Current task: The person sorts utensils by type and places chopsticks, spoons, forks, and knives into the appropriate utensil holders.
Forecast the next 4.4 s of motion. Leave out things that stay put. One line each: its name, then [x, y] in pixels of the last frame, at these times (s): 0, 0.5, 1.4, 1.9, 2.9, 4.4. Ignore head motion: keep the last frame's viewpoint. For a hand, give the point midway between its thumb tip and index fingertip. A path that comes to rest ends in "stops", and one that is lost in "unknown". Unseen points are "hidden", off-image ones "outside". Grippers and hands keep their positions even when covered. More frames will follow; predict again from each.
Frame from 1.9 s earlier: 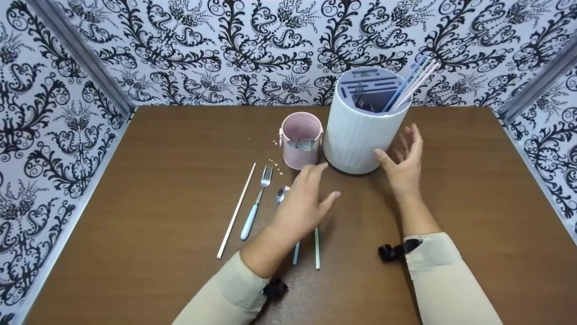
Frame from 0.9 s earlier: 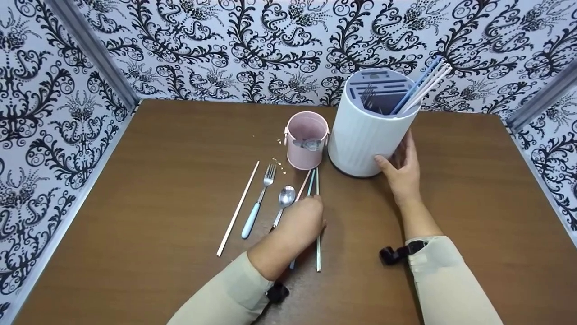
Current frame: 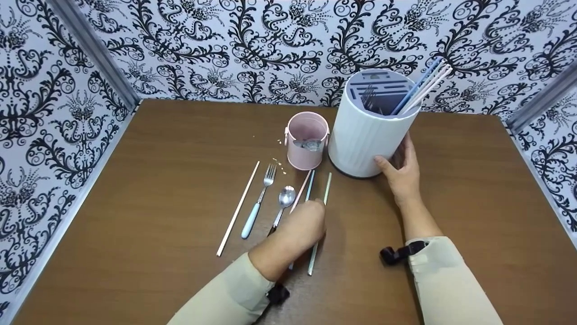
pale green chopstick: [320, 224] [323, 226] [334, 221] [346, 217] [379, 145] [407, 60]
left hand: [320, 220] [323, 228] [337, 224] [346, 223] [380, 161] [405, 81]

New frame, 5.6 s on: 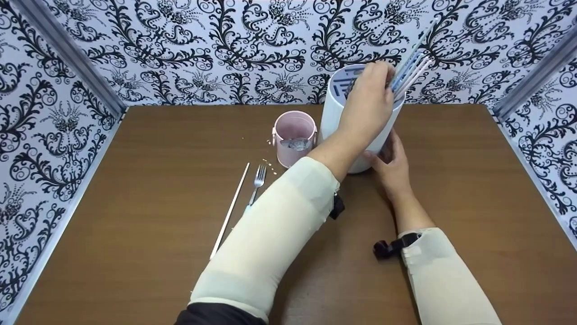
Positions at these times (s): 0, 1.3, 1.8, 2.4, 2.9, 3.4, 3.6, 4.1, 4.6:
pale green chopstick: [406, 63] [403, 86] stops
left hand: [392, 85] [392, 88] [395, 97] [395, 110] [384, 133] [366, 162] [359, 170] [353, 178] [343, 180]

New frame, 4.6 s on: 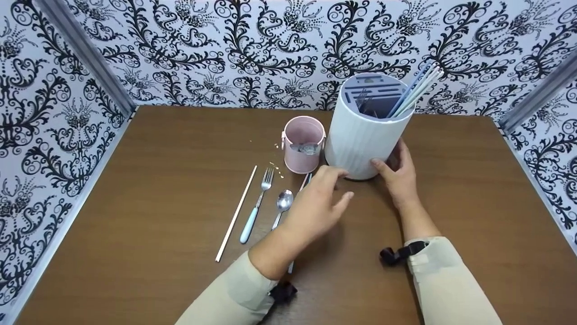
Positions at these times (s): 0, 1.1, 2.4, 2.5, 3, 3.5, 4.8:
light blue chopstick: [301, 223] [301, 223] [306, 227] [305, 227] [306, 227] [311, 223] [325, 211]
left hand: [351, 185] [314, 203] [311, 223] [312, 224] [314, 223] [316, 218] [328, 209]

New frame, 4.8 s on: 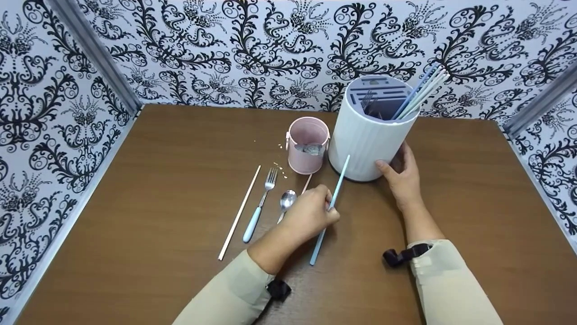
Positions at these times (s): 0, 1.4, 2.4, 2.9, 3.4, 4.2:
light blue chopstick: [330, 210] [344, 170] [355, 94] [378, 86] [398, 86] [418, 77]
left hand: [331, 210] [345, 176] [365, 105] [386, 93] [399, 94] [413, 88]

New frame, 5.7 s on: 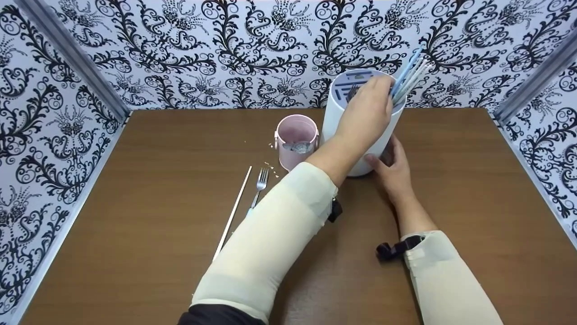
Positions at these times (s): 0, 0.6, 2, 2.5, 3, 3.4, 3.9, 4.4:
left hand: [392, 92] [393, 92] [380, 115] [359, 137] [341, 160] [332, 169] [325, 172] [319, 174]

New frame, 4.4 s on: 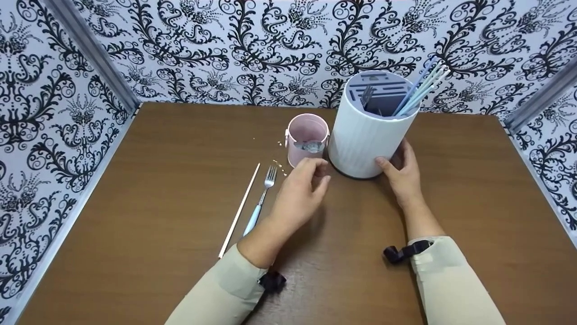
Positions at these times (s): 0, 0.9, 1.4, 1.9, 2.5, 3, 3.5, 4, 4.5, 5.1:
pink chopstick: [310, 177] [310, 177] [310, 177] [291, 219] [295, 220] [296, 223] [297, 222] [302, 219] [309, 216] [316, 215]
left hand: [329, 174] [315, 184] [305, 193] [299, 204] [298, 210] [300, 222] [302, 222] [307, 218] [312, 215] [319, 215]

